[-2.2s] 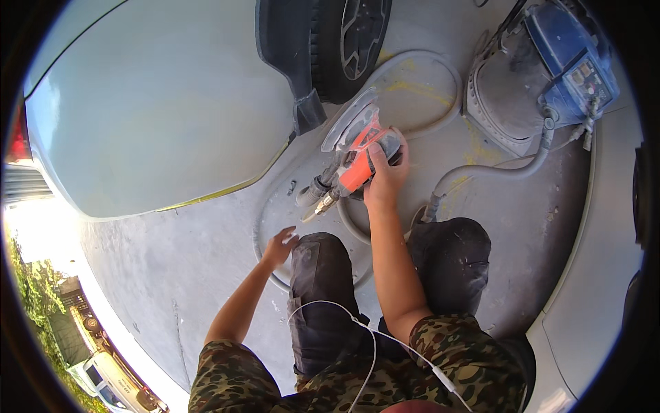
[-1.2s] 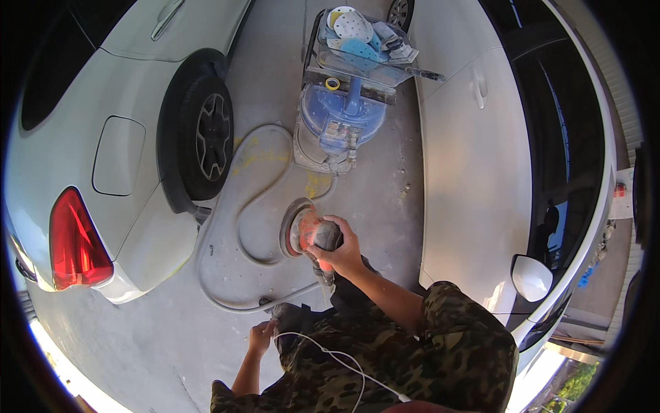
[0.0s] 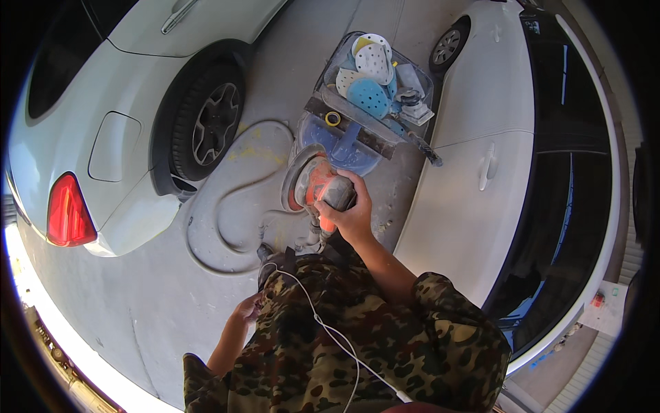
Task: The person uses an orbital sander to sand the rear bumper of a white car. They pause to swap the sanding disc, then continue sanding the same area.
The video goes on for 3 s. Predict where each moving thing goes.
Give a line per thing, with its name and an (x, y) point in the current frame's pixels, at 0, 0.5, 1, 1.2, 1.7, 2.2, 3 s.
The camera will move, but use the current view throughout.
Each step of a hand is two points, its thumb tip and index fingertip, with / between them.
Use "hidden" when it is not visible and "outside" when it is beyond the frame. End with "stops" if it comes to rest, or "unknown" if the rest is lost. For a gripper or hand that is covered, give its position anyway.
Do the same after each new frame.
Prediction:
orange orbital sander: (323, 189) (366, 137) (394, 139) (386, 142) (379, 142) (365, 143) (374, 143)
left hand: (264, 293)/(272, 297) (296, 286)/(301, 287) (284, 277)/(286, 283) (291, 273)/(297, 276) (307, 277)/(310, 273) (253, 232)/(253, 231) (301, 280)/(307, 278)
right hand: (315, 204)/(338, 172) (364, 153)/(375, 121) (393, 147)/(404, 124) (386, 151)/(398, 126) (378, 154)/(389, 127) (363, 163)/(372, 129) (373, 157)/(385, 127)

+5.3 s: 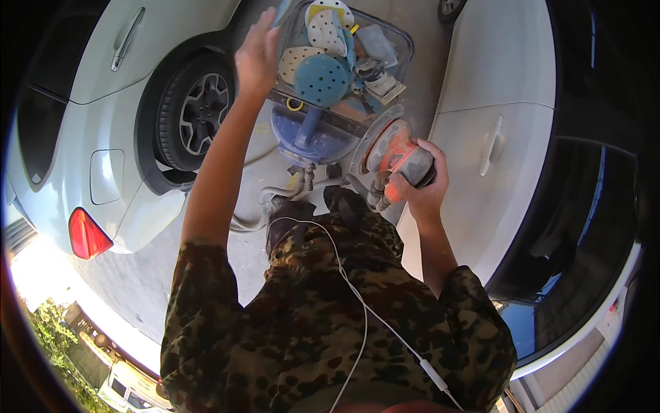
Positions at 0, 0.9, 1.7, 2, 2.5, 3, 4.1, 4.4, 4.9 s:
orange orbital sander: (397, 160) (385, 174) (187, 282) (194, 282) (219, 296) (227, 293) (228, 291) (229, 286) (179, 299)
blue sanding disc with cream backing: (292, 64) (279, 65) (162, 299) (160, 301) (173, 284) (176, 282) (176, 276) (174, 279) (172, 299)
worn blue sanding disc: (282, 10) (326, 18) stops
left hand: (276, 41)/(269, 23) (252, 74)/(270, 66) (172, 331)/(161, 310) (179, 334)/(161, 310) (198, 327)/(180, 298) (202, 325)/(185, 300) (201, 318)/(184, 304) (195, 319)/(181, 299) (142, 304)/(141, 277)
right hand: (388, 177)/(416, 142) (377, 187)/(402, 149) (177, 275)/(170, 261) (177, 274)/(171, 259) (186, 263)/(177, 254) (190, 251)/(175, 244) (197, 249)/(177, 241) (194, 250)/(180, 234) (172, 302)/(166, 277)

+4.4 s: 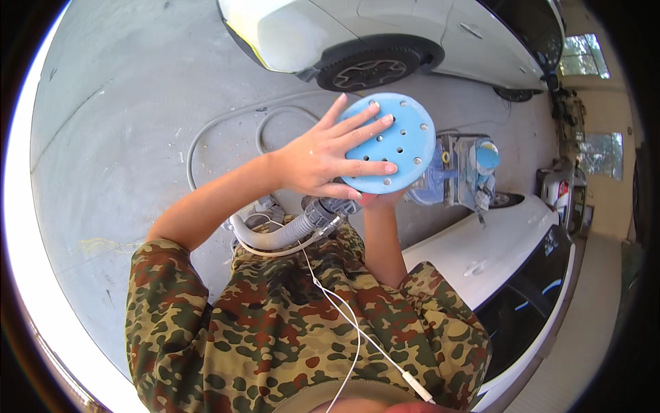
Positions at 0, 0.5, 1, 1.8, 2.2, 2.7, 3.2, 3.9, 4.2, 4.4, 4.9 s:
orange orbital sander: (356, 201) (262, 135) (279, 81) (314, 83) (307, 87) (309, 77) (340, 92) (323, 102) (316, 100) (316, 96) (309, 90)
blue sanding disc with cream backing: (384, 144) (236, 120) (263, 55) (303, 61) hidden hidden hidden hidden hidden hidden hidden
left hand: (353, 198)/(385, 169) (235, 69)/(259, 53) (208, 236)/(210, 246) (205, 210)/(212, 215) (201, 207)/(209, 210) (189, 209)/(193, 216) (181, 199)/(181, 205) (168, 201)/(169, 203) (167, 195)/(162, 197) (160, 197)/(155, 201) (125, 205)/(125, 211)
right hand: (414, 157)/(388, 122) (272, 129)/(284, 102) (286, 71)/(303, 60) (324, 75)/(336, 72) (316, 81)/(330, 76) (321, 71)/(333, 69) (354, 87)/(363, 91) (335, 98)/(346, 103) (332, 96)/(340, 100) (331, 90)/(339, 95) (324, 90)/(332, 95)

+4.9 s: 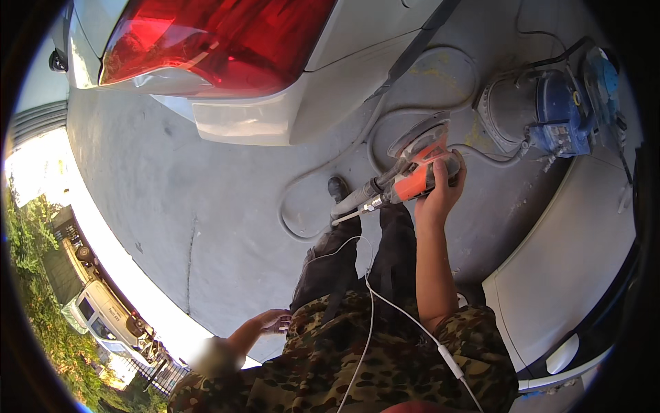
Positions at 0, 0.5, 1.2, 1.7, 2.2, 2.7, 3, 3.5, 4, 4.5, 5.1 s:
orange orbital sander: (423, 163) (359, 153) (346, 128) (338, 114) (343, 117) (345, 123) (330, 114) (324, 114) (327, 111) (337, 102) (340, 104)
left hand: (292, 311)/(295, 315) (256, 302)/(259, 306) (252, 302)/(253, 307) (298, 194)/(292, 164) (321, 170)/(318, 151) (323, 154)/(329, 151) (309, 171)/(310, 151) (320, 181)/(308, 150) (327, 183)/(312, 152) stops
right hand: (439, 160)/(451, 149) (365, 154)/(384, 145) (343, 135)/(370, 121) (331, 123)/(361, 107) (336, 128)/(365, 112) (341, 131)/(370, 116) (324, 126)/(357, 109) (314, 129)/(349, 111) (320, 123)/(354, 106) (322, 112)/(360, 94) (326, 110)/(365, 93)

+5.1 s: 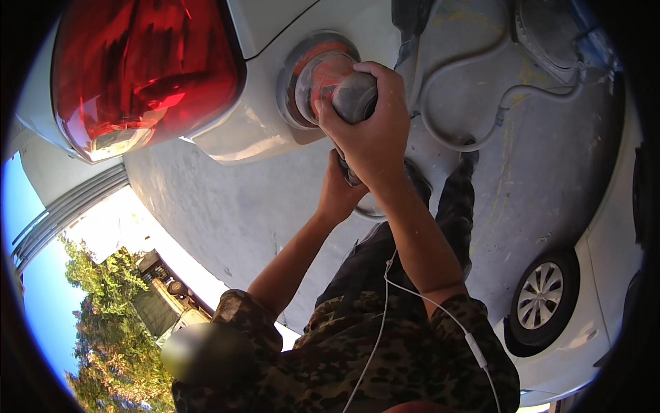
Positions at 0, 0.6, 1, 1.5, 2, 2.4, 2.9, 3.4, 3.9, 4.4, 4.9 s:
orange orbital sander: (331, 89) (337, 74) (348, 57) (333, 59) (337, 87) (367, 97) (324, 128) (358, 117) (363, 66) (365, 48) (356, 53)
left hand: (376, 178)/(352, 145) (377, 163)/(350, 135) (383, 150)/(351, 115) (377, 146)/(346, 113) (371, 159)/(347, 130) (373, 162)/(350, 140) (358, 180)/(334, 158) (367, 181)/(347, 161) (381, 147)/(355, 116) (391, 140)/(362, 107) (388, 146)/(362, 115)
right hand: (317, 102)/(355, 63) (330, 86)/(366, 53) (343, 66)/(377, 38) (333, 74)/(367, 43) (336, 96)/(366, 70) (366, 92)/(390, 81) (321, 143)/(350, 114) (356, 119)/(382, 105) (358, 66)/(389, 49) (359, 47)/(393, 27) (352, 57)/(384, 36)

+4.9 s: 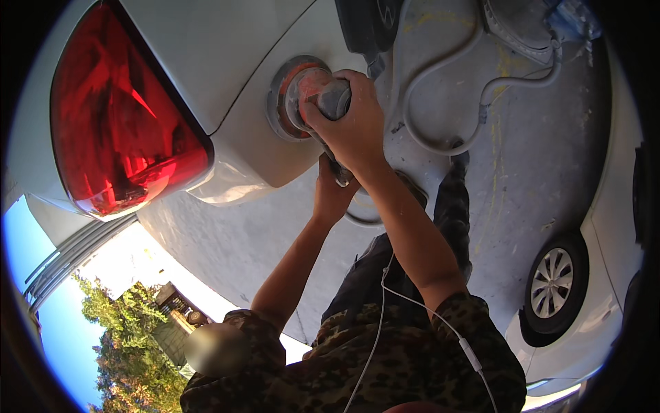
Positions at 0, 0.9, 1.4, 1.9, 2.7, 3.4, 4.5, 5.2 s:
orange orbital sander: (312, 99) (322, 69) (322, 78) (324, 78) (335, 58) (343, 39) (345, 23) (368, 66)
left hand: (364, 174)/(337, 147) (366, 155)/(340, 136) (367, 161)/(339, 140) (371, 157)/(344, 139) (381, 149)/(348, 132) (386, 137)/(343, 117) (384, 127)/(337, 102) (393, 164)/(356, 135)
right hand: (308, 104)/(337, 75) (314, 81)/(341, 50) (314, 85)/(341, 55) (318, 83)/(338, 54) (337, 66)/(348, 39) (341, 39)/(353, 22) (348, 17)/(353, 5) (374, 62)/(373, 46)

